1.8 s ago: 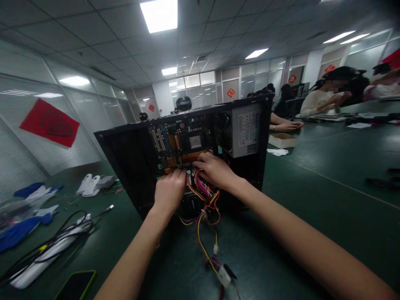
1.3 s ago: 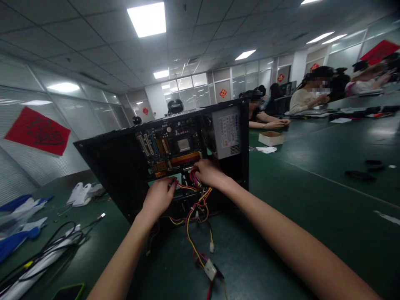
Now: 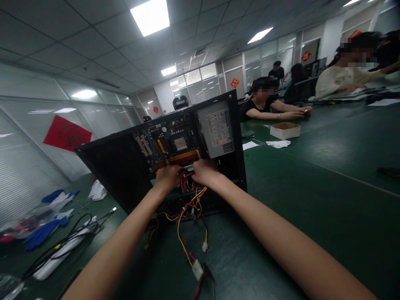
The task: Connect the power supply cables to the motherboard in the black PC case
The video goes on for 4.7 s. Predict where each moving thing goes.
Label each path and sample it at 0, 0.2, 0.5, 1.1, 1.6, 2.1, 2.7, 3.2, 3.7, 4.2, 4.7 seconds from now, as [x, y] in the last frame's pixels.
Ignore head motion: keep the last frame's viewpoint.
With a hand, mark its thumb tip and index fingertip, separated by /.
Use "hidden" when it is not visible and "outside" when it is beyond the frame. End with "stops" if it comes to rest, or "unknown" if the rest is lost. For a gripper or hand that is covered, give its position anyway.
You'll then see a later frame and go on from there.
left hand: [182, 173]/[184, 170] [182, 173]/[183, 170] [182, 171]/[182, 170] [179, 170]/[181, 167] [189, 183]/[184, 191] stops

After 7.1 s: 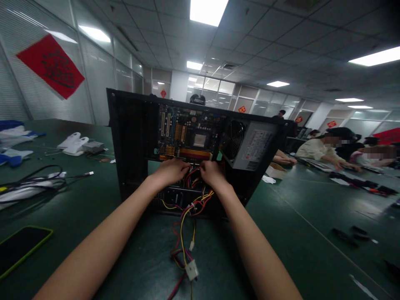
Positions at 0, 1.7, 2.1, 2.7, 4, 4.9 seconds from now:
multicolored power supply cable bundle: [194, 185] [195, 184] [195, 185] [188, 201] [159, 175] [194, 172]
right hand: [202, 168]/[199, 169] [201, 167]/[199, 168] [201, 167]/[200, 168] [187, 215]/[174, 201] [178, 189]/[176, 169] [191, 151]/[185, 145]

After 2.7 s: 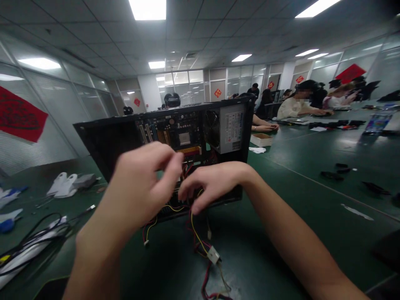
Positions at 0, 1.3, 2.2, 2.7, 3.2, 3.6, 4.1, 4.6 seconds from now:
multicolored power supply cable bundle: [191, 200] [155, 189] [187, 172] [188, 179] [184, 187] [188, 182] [191, 183] [190, 177]
left hand: [183, 167]/[179, 169] [145, 138]/[143, 138] [181, 165]/[180, 148] [154, 180]/[159, 168] [178, 196]/[183, 190] [184, 183]/[186, 187] [187, 187]/[187, 194] [181, 176]/[186, 177]
right hand: [193, 213]/[178, 205] [175, 195]/[169, 177] [178, 155]/[171, 151] [179, 171]/[179, 179] [197, 184]/[192, 191] [189, 176]/[185, 183] [197, 177]/[191, 182] [194, 164]/[185, 169]

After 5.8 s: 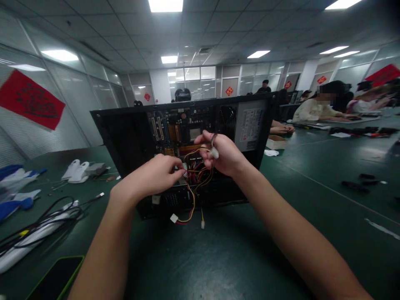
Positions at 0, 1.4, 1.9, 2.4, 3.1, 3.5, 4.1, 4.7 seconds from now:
multicolored power supply cable bundle: [199, 170] [200, 170] [197, 169] [195, 173] [191, 176] [195, 173] [195, 168] [194, 168]
left hand: [186, 173]/[184, 179] [200, 159]/[200, 137] [194, 150]/[193, 139] [175, 147]/[172, 142] [175, 191]/[178, 186] [158, 184]/[163, 184] [187, 172]/[190, 165] [172, 139]/[179, 154]
right hand: [202, 130]/[196, 142] [220, 137]/[218, 150] [203, 130]/[196, 136] [185, 156]/[176, 149] [208, 194]/[189, 190] [214, 189]/[206, 189] [197, 155]/[201, 160] [204, 168]/[206, 168]

